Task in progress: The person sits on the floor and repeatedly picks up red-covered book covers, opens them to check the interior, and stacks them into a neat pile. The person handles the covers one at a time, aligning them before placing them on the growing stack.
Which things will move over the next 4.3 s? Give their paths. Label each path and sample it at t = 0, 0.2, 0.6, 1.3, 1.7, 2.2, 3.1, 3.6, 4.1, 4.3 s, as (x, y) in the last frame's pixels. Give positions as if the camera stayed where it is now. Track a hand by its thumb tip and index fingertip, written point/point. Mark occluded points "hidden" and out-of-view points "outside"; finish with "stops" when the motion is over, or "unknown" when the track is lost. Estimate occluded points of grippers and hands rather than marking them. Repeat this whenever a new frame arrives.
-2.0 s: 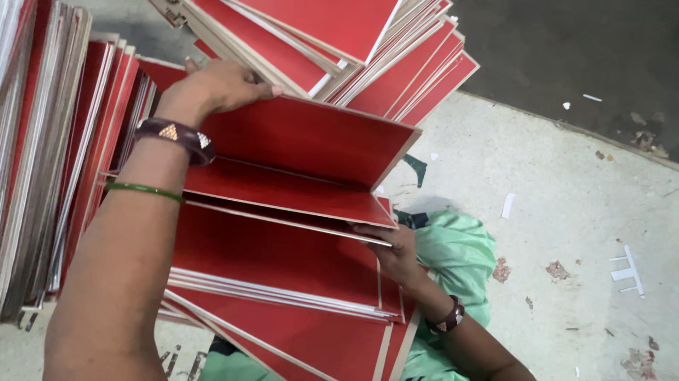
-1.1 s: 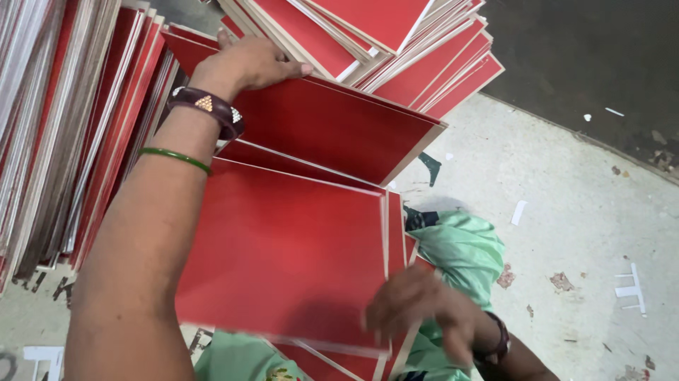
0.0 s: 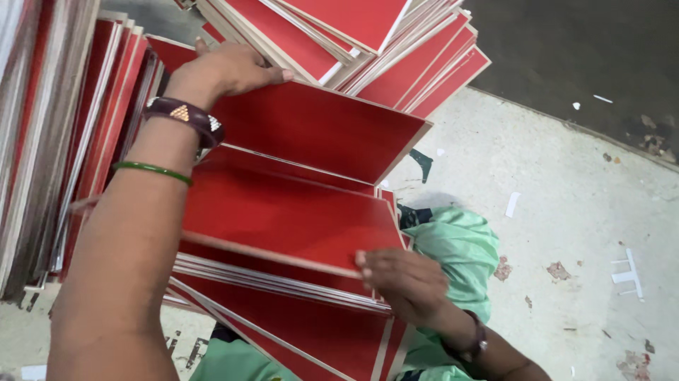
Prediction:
bundle of red book covers: (308, 132) (302, 129) (306, 131) (307, 132) (302, 131) (306, 131) (304, 132) (287, 223) (280, 227) (281, 231)
red book cover: (271, 217) (274, 257) (279, 222) hidden hidden hidden hidden hidden hidden hidden
red book cover: hidden hidden hidden (276, 190) (285, 227) (285, 227) hidden hidden hidden hidden
left hand: (290, 75)/(271, 62) (286, 76)/(267, 66) (288, 85)/(268, 68) (286, 71)/(267, 58) (284, 80)/(259, 66) (282, 85)/(260, 71) (287, 82)/(266, 67) (277, 146)/(259, 145) (234, 230)/(216, 220) (145, 237)/(122, 228)
right hand: (367, 279)/(364, 281) (390, 324)/(368, 327) (421, 166)/(438, 134) (384, 234)/(373, 234) (405, 212)/(388, 204) (411, 164)/(429, 133) (352, 262)/(347, 252) (434, 267)/(399, 275) (444, 265)/(437, 258) (439, 279)/(431, 247)

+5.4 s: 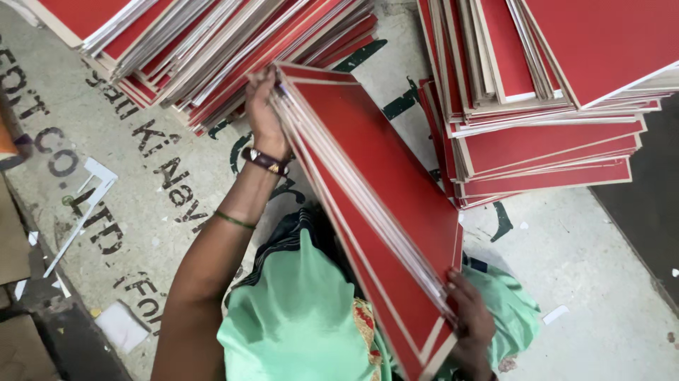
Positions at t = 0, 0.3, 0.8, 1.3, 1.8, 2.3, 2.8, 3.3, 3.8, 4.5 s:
bundle of red book covers: (371, 201) (417, 170) (424, 153) (436, 147) (425, 170) (425, 171) (399, 175) (391, 167) (398, 175) (437, 182)
left hand: (268, 74)/(271, 68) (304, 23)/(316, 3) outside (357, 29)/outside (285, 113)/(299, 69) (279, 68)/(330, 58) (290, 169)/(291, 82) (308, 168)/(290, 87) (311, 175)/(307, 108) (331, 174)/(324, 139)
right hand: (437, 303)/(447, 283) (494, 280)/(517, 255) (470, 242)/(478, 233) (492, 238)/(535, 225) (526, 233)/(555, 208) (533, 241)/(555, 213) (510, 232)/(591, 227) (494, 243)/(557, 205) (549, 243)/(567, 191) (529, 244)/(526, 212)

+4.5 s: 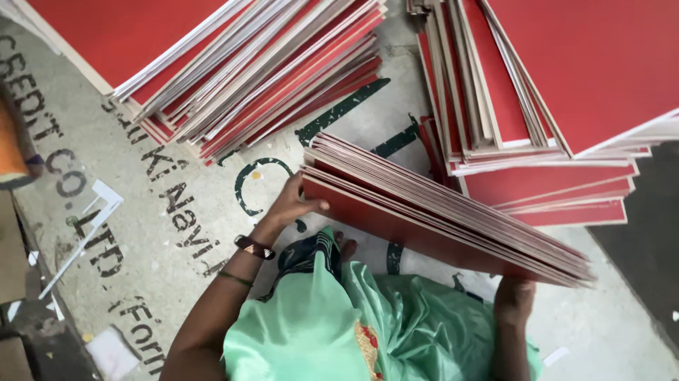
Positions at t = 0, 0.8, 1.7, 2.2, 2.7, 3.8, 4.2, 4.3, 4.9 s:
bundle of red book covers: (435, 217) (447, 128) (135, 1) stops
bundle of red book covers: (589, 64) (589, 64) (589, 64) (608, 45) (605, 43) (493, 219) (560, 216) (562, 200) (435, 184)
left hand: (331, 207)/(325, 171) (279, 199)/(262, 142) outside (422, 205)/(426, 188) (417, 224)/(420, 217) (410, 223)/(409, 211) (398, 240)/(415, 244) (412, 251)/(428, 272) (383, 169)/(370, 144)
right hand: (526, 285)/(523, 251) (672, 214)/(674, 165) unknown

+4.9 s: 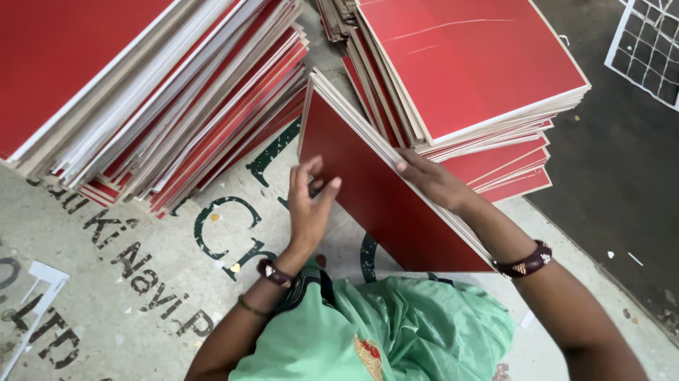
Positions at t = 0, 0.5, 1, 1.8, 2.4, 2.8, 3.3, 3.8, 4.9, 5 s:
bundle of red book covers: (387, 185) (381, 195) (380, 198) (362, 212) (352, 216) (337, 216) (329, 217) (330, 213) (341, 214) (341, 213)
red book cover: hidden hidden hidden hidden (416, 215) (402, 219) (379, 216) (402, 222) (488, 211) (488, 211)
left hand: (338, 182)/(321, 162) (383, 164)/(330, 124) (371, 170)/(324, 124) (355, 191)/(344, 132) (338, 186)/(344, 149) (345, 188)/(329, 176) (329, 193)/(324, 178) (329, 185)/(328, 165) (329, 187)/(332, 148) (328, 187)/(331, 148)
right hand: (398, 166)/(399, 151) (390, 175)/(379, 170) (383, 204)/(386, 180) (367, 241)/(358, 223) (379, 229)/(364, 216) (359, 232)/(349, 213) (343, 249)/(332, 242) (364, 257)/(362, 218) (342, 227)/(333, 206) (342, 227)/(333, 208)

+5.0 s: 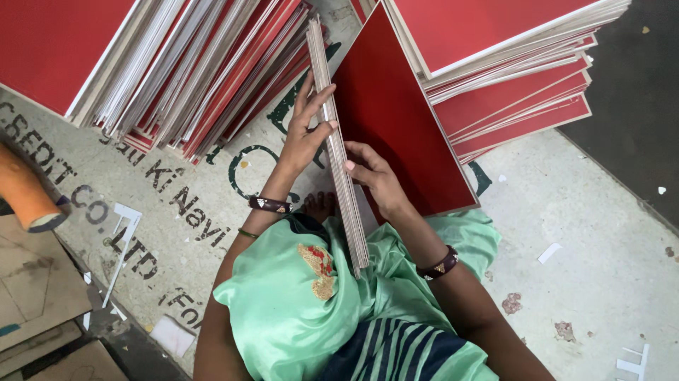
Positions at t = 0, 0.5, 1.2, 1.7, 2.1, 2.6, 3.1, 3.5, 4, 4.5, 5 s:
bundle of red book covers: (338, 148) (326, 151) (330, 149) (331, 151) (323, 152) (326, 151) (330, 150) (320, 150) stops
red book cover: hidden (372, 144) (384, 122) (384, 122) (384, 122) hidden hidden hidden hidden hidden hidden
red book cover: hidden hidden hidden (346, 146) (369, 149) (374, 108) (374, 108) (374, 108) hidden hidden hidden
red book cover: hidden hidden hidden hidden hidden hidden hidden (365, 144) (351, 109) stops
left hand: (334, 127)/(335, 88) (323, 128)/(322, 88) (327, 127)/(325, 87) (329, 126)/(325, 87) (321, 127)/(318, 88) (325, 125)/(320, 88) (328, 126)/(325, 88) (321, 127)/(316, 89) stops
right hand: (347, 163)/(342, 146) (403, 156)/(400, 141) (376, 171)/(381, 140) (353, 161)/(348, 144) (408, 177)/(415, 147) (401, 158)/(405, 132) (344, 166)/(341, 143) (412, 171)/(420, 143) (417, 150)/(429, 116) (337, 173)/(334, 150) (381, 169)/(382, 144)

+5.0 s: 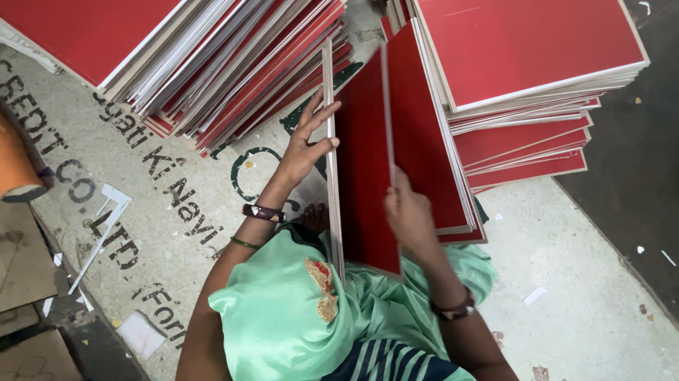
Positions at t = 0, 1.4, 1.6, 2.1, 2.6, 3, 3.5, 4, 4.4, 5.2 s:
red book cover: (369, 164) (413, 128) hidden hidden hidden hidden hidden hidden hidden hidden
red book cover: hidden (360, 162) (383, 163) (389, 140) (389, 140) hidden hidden hidden hidden hidden
red book cover: hidden hidden hidden hidden (369, 161) (405, 156) (396, 143) (396, 143) (396, 143) hidden
right hand: (390, 193)/(392, 168) (377, 184)/(378, 159) (424, 193)/(429, 167) (408, 186)/(417, 154) (393, 185)/(398, 157) (454, 198)/(469, 166) (341, 200)/(343, 172) (346, 210)/(341, 197) (339, 193)/(339, 172) (428, 195)/(437, 179)

